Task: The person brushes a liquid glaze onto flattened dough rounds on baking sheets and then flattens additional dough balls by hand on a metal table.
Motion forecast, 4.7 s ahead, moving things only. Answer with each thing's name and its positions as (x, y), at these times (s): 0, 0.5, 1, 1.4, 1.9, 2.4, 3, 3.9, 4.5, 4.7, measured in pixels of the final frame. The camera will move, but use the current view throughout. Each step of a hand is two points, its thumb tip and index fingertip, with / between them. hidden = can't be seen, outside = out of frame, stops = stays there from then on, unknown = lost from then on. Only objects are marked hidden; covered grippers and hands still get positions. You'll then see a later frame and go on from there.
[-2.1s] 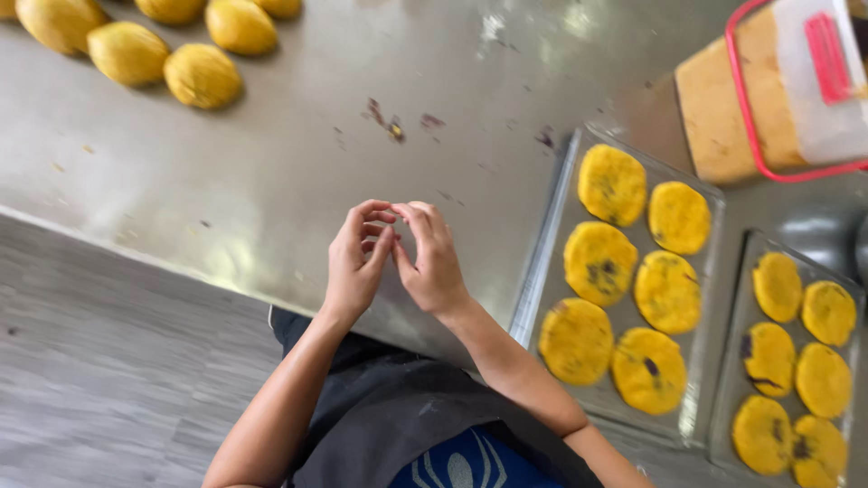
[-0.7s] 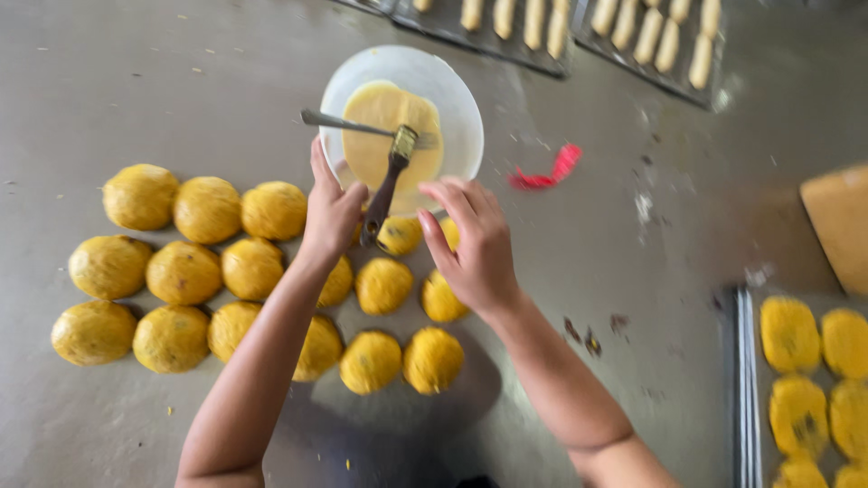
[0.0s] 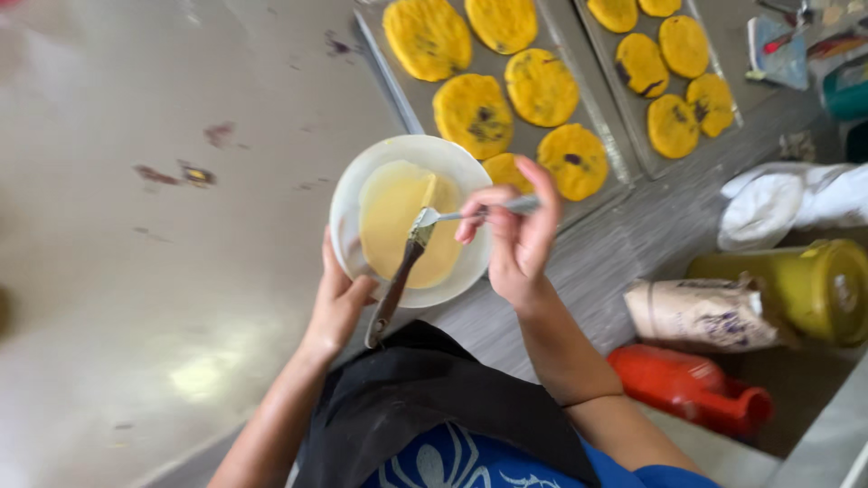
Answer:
white plastic bowl of glaze: (411, 221) (371, 269) (390, 269) (389, 271) (377, 284) (382, 272) (397, 248) (463, 235) (456, 235) (478, 228)
metal fork: (477, 211) (544, 261) (594, 278) (555, 318) (518, 209) (566, 179) (552, 127) (570, 83) (545, 52) (583, 62)
pastry brush with dark handle: (407, 264) (384, 309) (401, 306) (404, 306) (397, 314) (403, 305) (415, 283) (469, 268) (466, 273) (483, 259)
left hand: (369, 280)/(333, 219) (358, 342)/(303, 300) (378, 341)/(326, 300) (380, 344)/(326, 305) (379, 360)/(316, 330) (385, 349)/(326, 320) (397, 325)/(340, 296) (440, 305)/(392, 264) (444, 310)/(397, 271) (458, 296)/(412, 256)
right hand: (496, 210)/(524, 163) (538, 258)/(535, 246) (595, 273)/(608, 267) (566, 312)/(577, 312) (521, 187)/(529, 186) (564, 164)/(571, 163) (559, 99)/(568, 99) (568, 59)/(573, 63) (550, 39)/(552, 45) (585, 50)/(592, 53)

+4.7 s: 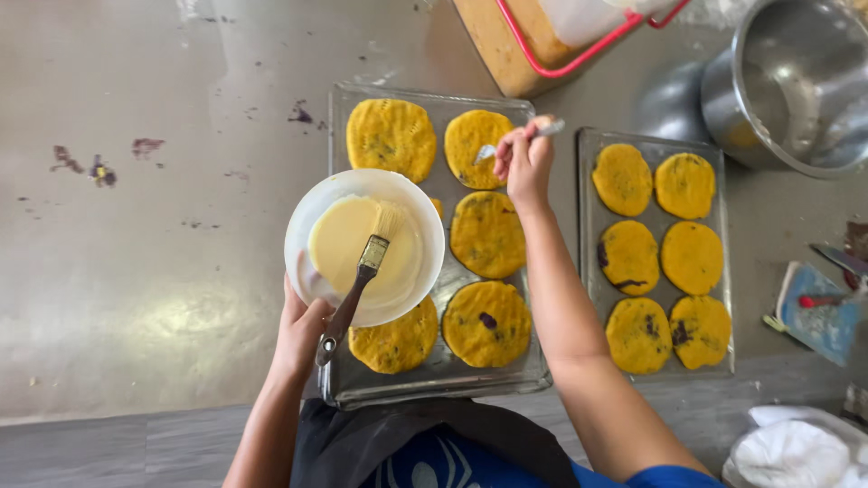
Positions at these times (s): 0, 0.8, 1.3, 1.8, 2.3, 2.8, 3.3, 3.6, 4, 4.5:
white plastic bowl of glaze: (364, 248) (375, 241) (375, 241) (363, 236) (367, 252) (358, 234) (347, 237) (331, 224) (393, 227) (401, 227)
metal fork: (518, 140) (519, 160) (532, 99) (479, 197) (559, 227) (478, 199) (545, 270) (548, 293) (583, 250) (562, 360)
pastry brush with dark handle: (362, 281) (371, 271) (371, 278) (360, 273) (364, 286) (360, 273) (351, 280) (339, 267) (389, 271) (398, 267)
left hand: (325, 306)/(303, 254) (333, 298)/(310, 240) (334, 304)/(310, 247) (326, 299)/(302, 245) (330, 307)/(306, 251) (328, 303)/(301, 249) (322, 312)/(289, 258) (312, 300)/(272, 245) (358, 298)/(331, 239) (365, 289)/(342, 229)
right hand: (528, 132)/(535, 137) (524, 147)/(517, 157) (507, 96)/(515, 102) (457, 205)/(468, 210) (522, 203)/(529, 214) (469, 208)/(477, 215) (524, 282)/(528, 281) (504, 289)/(512, 293) (543, 250)/(551, 256) (513, 335)/(516, 340)

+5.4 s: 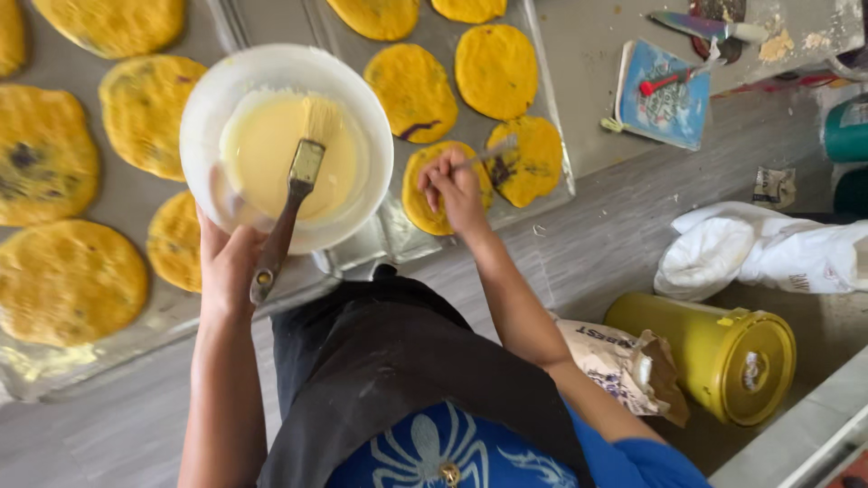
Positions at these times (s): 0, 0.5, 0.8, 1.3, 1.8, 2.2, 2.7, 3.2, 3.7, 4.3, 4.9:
white plastic bowl of glaze: (286, 148) (288, 167) (250, 165) (230, 164) (264, 149) (252, 137) (248, 155) (234, 106) (315, 86) (339, 93) (395, 106)
metal fork: (469, 163) (520, 226) (426, 238) (391, 119) (472, 112) (477, 170) outside outside outside outside (552, 57)
pastry brush with dark handle: (294, 201) (299, 213) (270, 217) (249, 216) (275, 196) (262, 188) (253, 198) (245, 151) (321, 130) (345, 135) (392, 143)
left hand: (255, 231)/(215, 171) (264, 248)/(216, 185) (238, 256)/(181, 199) (214, 249)/(152, 190) (230, 222)/(186, 162) (224, 221)/(163, 148) (215, 225)/(155, 153) (210, 186)/(155, 123) (285, 152)/(231, 87) (312, 161)/(267, 102) (357, 161)/(325, 98)
right hand: (434, 169)/(444, 174) (475, 212)/(484, 218) (411, 241)/(417, 245) (379, 135)/(387, 136) (425, 88)/(437, 99) (418, 149)/(427, 147) (314, 22)/(321, 10) outside outside outside (509, 32)/(523, 40)

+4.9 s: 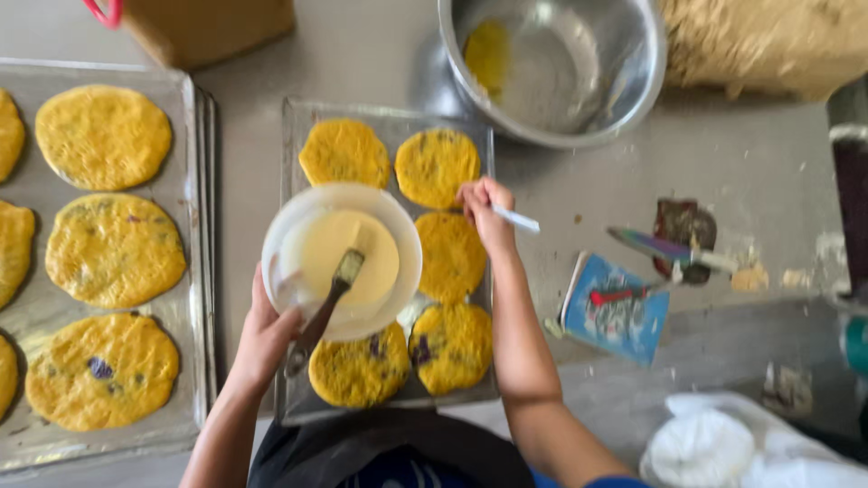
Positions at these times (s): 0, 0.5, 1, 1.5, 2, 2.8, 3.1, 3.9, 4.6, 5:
white plastic bowl of glaze: (342, 260) (344, 253) (332, 243) (329, 242) (335, 247) (327, 236) (325, 235) (336, 247) (343, 249) (334, 264)
metal fork: (502, 211) (495, 168) (491, 206) (477, 226) (492, 207) (457, 264) (514, 222) (504, 278) (495, 298) (539, 236)
pastry brush with dark handle: (335, 294) (338, 284) (330, 277) (327, 278) (330, 282) (325, 274) (322, 276) (332, 286) (349, 288) (340, 301)
left hand: (295, 314)/(275, 253) (299, 304)/(273, 246) (294, 302)/(264, 244) (292, 300)/(256, 243) (292, 299)/(261, 239) (288, 298)/(266, 239) (284, 296)/(258, 233) (293, 305)/(270, 244) (320, 317)/(285, 262) (311, 332)/(271, 277)
right hand: (463, 188)/(474, 196) (452, 157)/(469, 158) (474, 199)/(490, 181) (496, 246)/(500, 235) (503, 202)/(492, 194) (466, 267)/(463, 262) (543, 235)/(542, 228) (528, 263)/(536, 261) (506, 298)/(517, 307) (570, 231)/(581, 237)

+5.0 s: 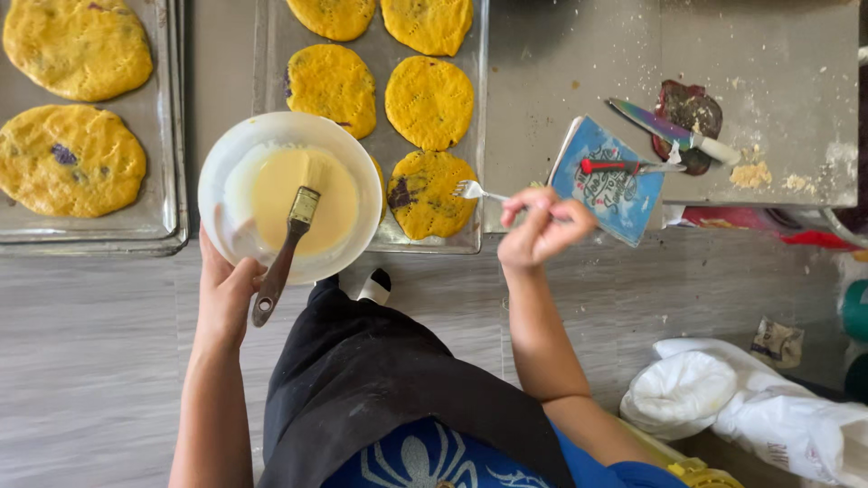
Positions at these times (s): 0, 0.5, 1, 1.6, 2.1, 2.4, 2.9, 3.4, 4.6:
white plastic bowl of glaze: (290, 198) (300, 206) (274, 225) (280, 236) (287, 219) (244, 212) (213, 192) (197, 186) (214, 174)
metal fork: (509, 201) (355, 222) (281, 220) (298, 252) (295, 254) (261, 248) (240, 229) (227, 225) (240, 214)
pastry brush with dark handle: (292, 239) (292, 246) (252, 279) (273, 206) (372, 198) (442, 232) (396, 211) (428, 206) (423, 144)
left hand: (253, 264)/(219, 201) (248, 271)/(224, 201) (216, 280)/(189, 214) (218, 284)/(199, 212) (230, 278)/(216, 216) (191, 280)/(175, 220) (171, 272)/(146, 207) (158, 267)/(134, 205) (168, 252)/(143, 183)
right hand: (542, 199)/(553, 208) (387, 261)/(393, 254) (260, 280)/(227, 263) (247, 211)/(252, 196) (385, 187)/(379, 191) (447, 217)/(443, 229) (399, 203)/(397, 210) (432, 188)/(433, 199) (410, 132)/(413, 146)

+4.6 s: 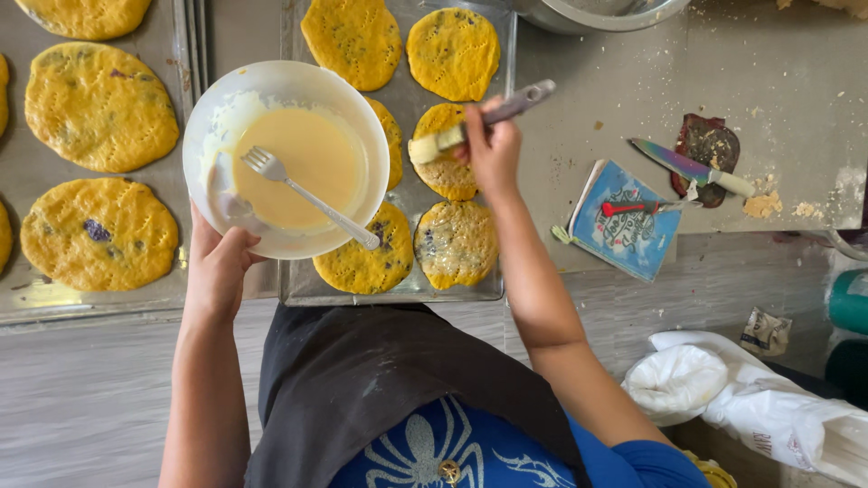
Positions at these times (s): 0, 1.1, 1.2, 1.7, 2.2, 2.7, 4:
white plastic bowl of glaze: (286, 159) (300, 163) (323, 164) (360, 164) (340, 164) (334, 157) (329, 164)
metal fork: (311, 198) (320, 199) (338, 200) (375, 198) (355, 194) stops
pastry brush with dark handle: (480, 123) (584, 98) (536, 115) (484, 117) (548, 67) (565, 48) (443, 8)
left hand: (248, 238)/(216, 170) (259, 234)/(227, 166) (280, 224)/(245, 157) (310, 222)/(281, 150) (293, 222)/(269, 153) (287, 217)/(264, 149) (285, 227)/(249, 156)
right hand: (468, 112)/(470, 126) (580, 78)/(576, 95) (525, 108)/(524, 112) (480, 110)/(479, 117) (552, 48)/(551, 60) (561, 29)/(561, 44) outside/(439, 4)

